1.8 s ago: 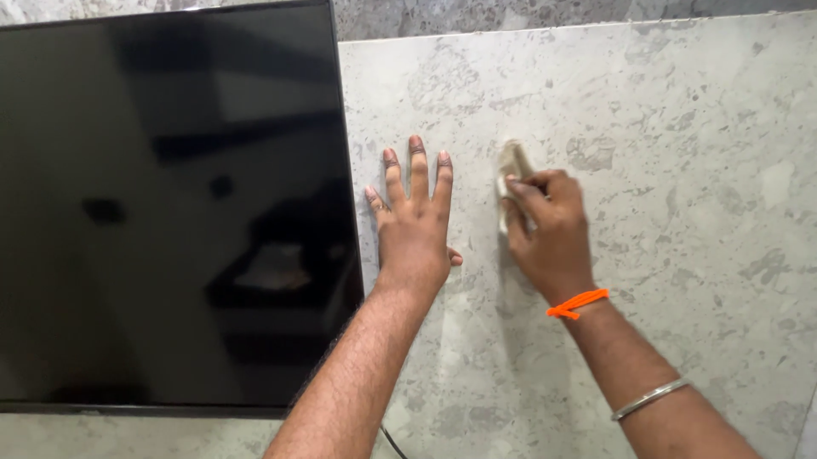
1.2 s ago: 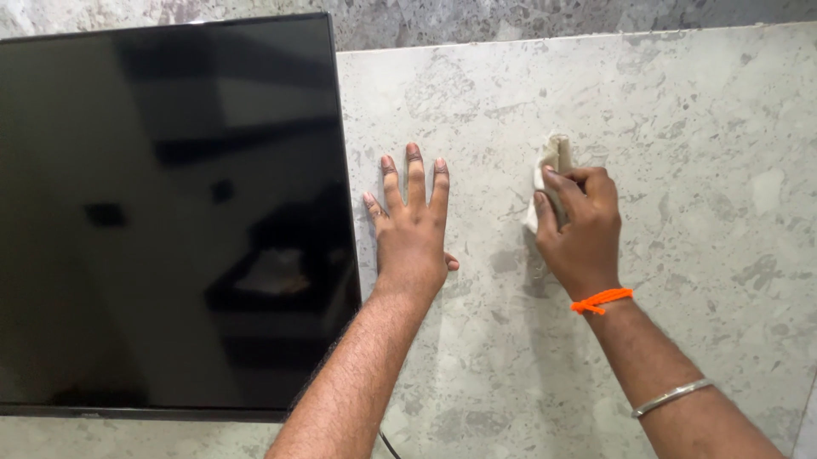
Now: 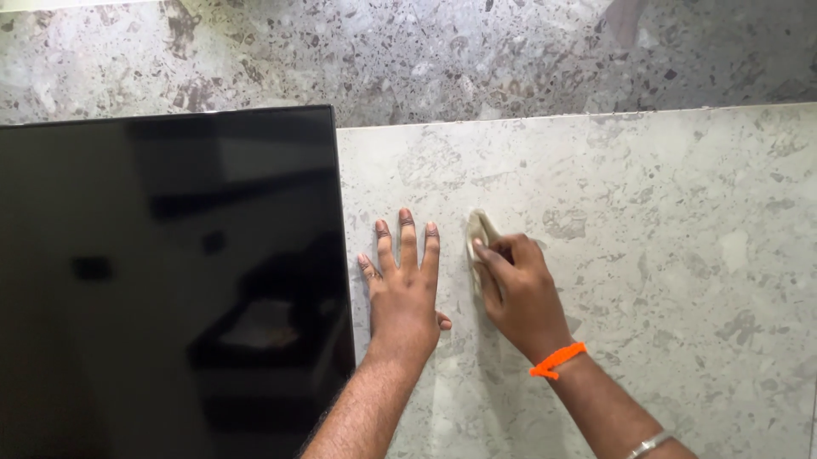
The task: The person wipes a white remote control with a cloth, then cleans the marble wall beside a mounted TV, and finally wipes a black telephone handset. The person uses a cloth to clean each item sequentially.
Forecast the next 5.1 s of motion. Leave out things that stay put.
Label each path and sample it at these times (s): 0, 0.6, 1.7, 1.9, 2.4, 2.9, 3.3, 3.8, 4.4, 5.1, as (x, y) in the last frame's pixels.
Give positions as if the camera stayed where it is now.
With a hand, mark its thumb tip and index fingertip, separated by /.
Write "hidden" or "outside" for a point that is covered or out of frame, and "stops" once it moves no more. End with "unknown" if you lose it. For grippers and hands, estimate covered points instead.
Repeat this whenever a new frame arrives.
small off-white cloth: (480, 245) (504, 224) (505, 246) (537, 230) (483, 236) (561, 201) (515, 224) (657, 209) (523, 218) (683, 203)
right hand: (481, 266)/(477, 244) (500, 246)/(501, 227) (505, 270)/(500, 249) (531, 252)/(534, 233) (485, 258)/(480, 238) (550, 224)/(554, 204) (514, 247)/(514, 230) (644, 231)/(650, 212) (521, 243)/(522, 226) (675, 227)/(677, 209)

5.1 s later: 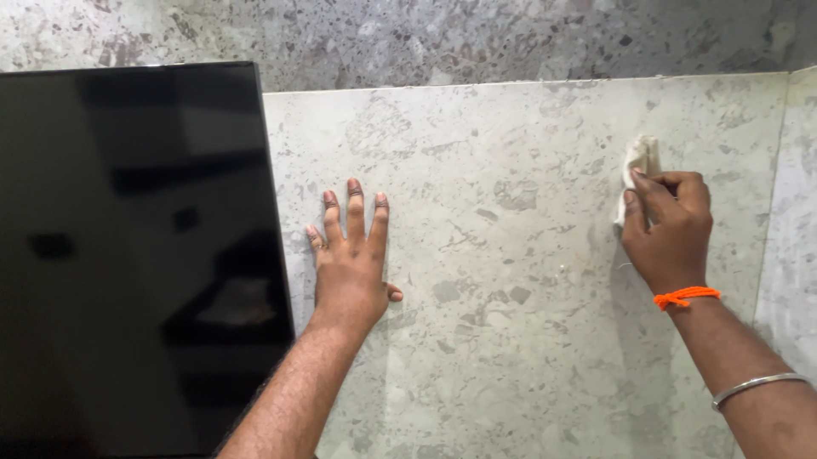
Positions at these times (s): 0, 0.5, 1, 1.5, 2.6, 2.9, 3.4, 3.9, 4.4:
small off-white cloth: (637, 173) (572, 179) (534, 196) (671, 186) (686, 175) (733, 171) (552, 190) (733, 171) (747, 213)
left hand: (400, 297)/(382, 198) (399, 299)/(381, 199) (392, 297)/(377, 201) (388, 299)/(372, 200) stops
right hand: (629, 197)/(631, 180) (568, 202)/(571, 184) (536, 221)/(532, 201) (659, 213)/(664, 189) (681, 200)/(684, 179) (722, 200)/(724, 176) (565, 216)/(559, 195) (729, 201)/(726, 179) (741, 251)/(736, 226)

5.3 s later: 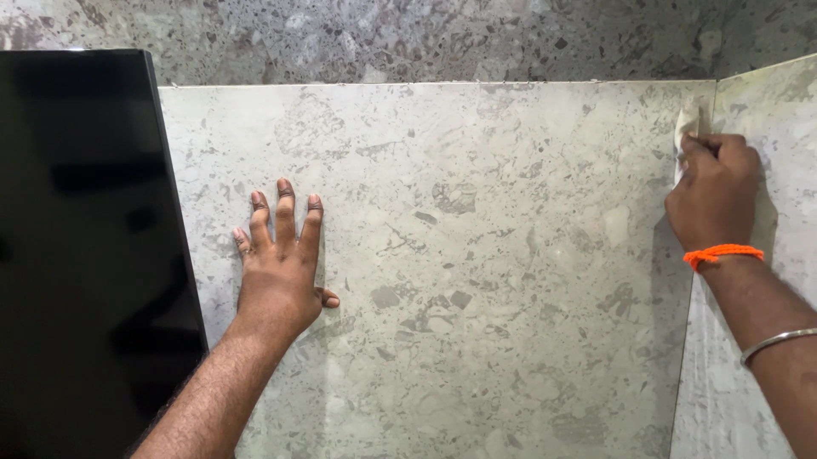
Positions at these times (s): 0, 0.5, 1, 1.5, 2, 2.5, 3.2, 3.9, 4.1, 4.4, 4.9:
small off-white cloth: (689, 131) (682, 206) (690, 169) (591, 144) (583, 150) (681, 163) (507, 147) (694, 160) (672, 162) (570, 147) (515, 173)
right hand: (693, 170)/(683, 156) (683, 240)/(673, 222) (690, 209)/(680, 192) (597, 172)/(589, 158) (590, 183)/(581, 164) (679, 202)/(674, 174) (520, 180)/(506, 156) (691, 206)/(684, 174) (674, 198)/(668, 171) (576, 182)/(569, 163) (526, 207)/(518, 187)

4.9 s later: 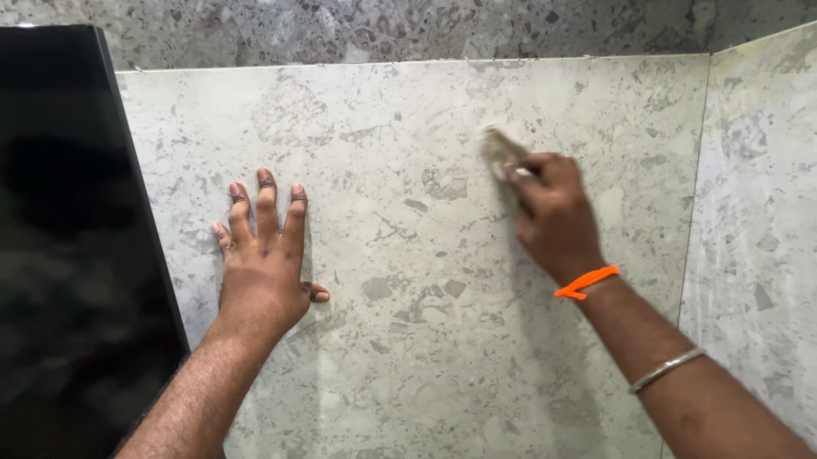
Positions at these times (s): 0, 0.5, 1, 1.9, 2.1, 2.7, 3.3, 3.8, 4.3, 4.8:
small off-white cloth: (503, 159) (643, 163) (501, 157) (550, 188) (612, 188) (478, 190) (440, 204) (628, 194) (519, 201) (369, 225)
right hand: (514, 194)/(506, 174) (637, 194)/(636, 174) (506, 193)/(502, 173) (555, 221)/(547, 196) (615, 223)/(608, 195) (488, 224)/(479, 201) (455, 236)/(444, 213) (624, 223)/(622, 205) (523, 227)/(521, 209) (391, 252)/(375, 232)

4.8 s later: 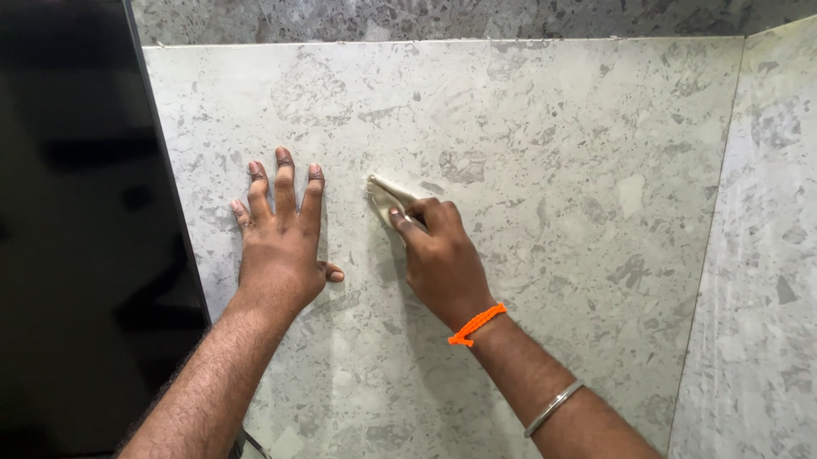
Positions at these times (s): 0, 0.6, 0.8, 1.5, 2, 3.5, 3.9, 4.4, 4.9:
small off-white cloth: (391, 205) (603, 198) (677, 202) (493, 196) (429, 212) (467, 215) (385, 225) (392, 225) (398, 237)
left hand: (339, 277)/(317, 168) (335, 278)/(317, 169) (335, 279)/(316, 168) (336, 278)/(316, 170) (333, 278)/(313, 170) (332, 280)/(312, 170) (335, 280)/(314, 173) (385, 257)/(391, 215) (410, 263)/(390, 216)
right hand: (411, 233)/(396, 213) (603, 225)/(600, 206) (669, 230)/(670, 214) (497, 227)/(495, 207) (439, 241)/(432, 221) (469, 244)/(470, 228) (395, 265)/(383, 237) (405, 267)/(397, 243) (547, 234)/(579, 194)

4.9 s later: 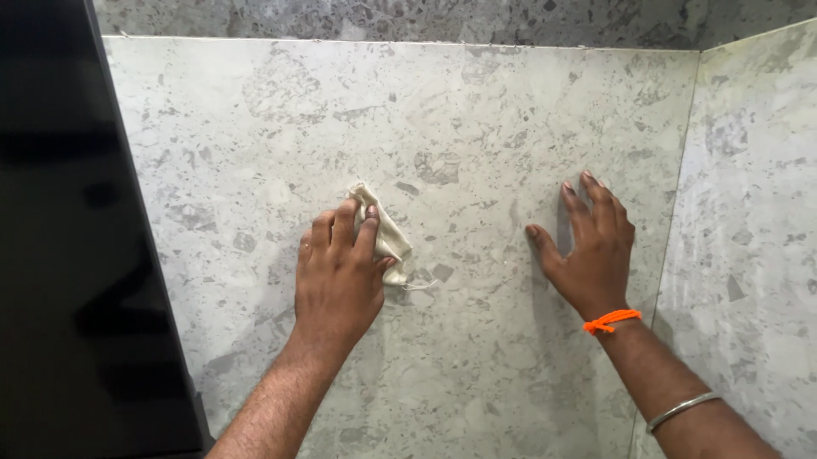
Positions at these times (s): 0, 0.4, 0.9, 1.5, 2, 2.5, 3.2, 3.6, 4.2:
small off-white cloth: (380, 235) (379, 237) (299, 217) (419, 244) (305, 242) (382, 236) (386, 239) (315, 240) (434, 228)
left hand: (394, 262)/(372, 214) (383, 262)/(367, 218) (297, 237)/(296, 218) (397, 263)/(417, 246) (308, 264)/(309, 247) (373, 253)/(374, 236) (373, 258)/(380, 240) (313, 266)/(317, 240) (420, 250)/(430, 237)
right hand: (531, 229)/(562, 188) (534, 235)/(565, 189) (537, 234)/(566, 186) (539, 236)/(569, 188) (540, 237)/(568, 189) (544, 238)/(573, 189) stops

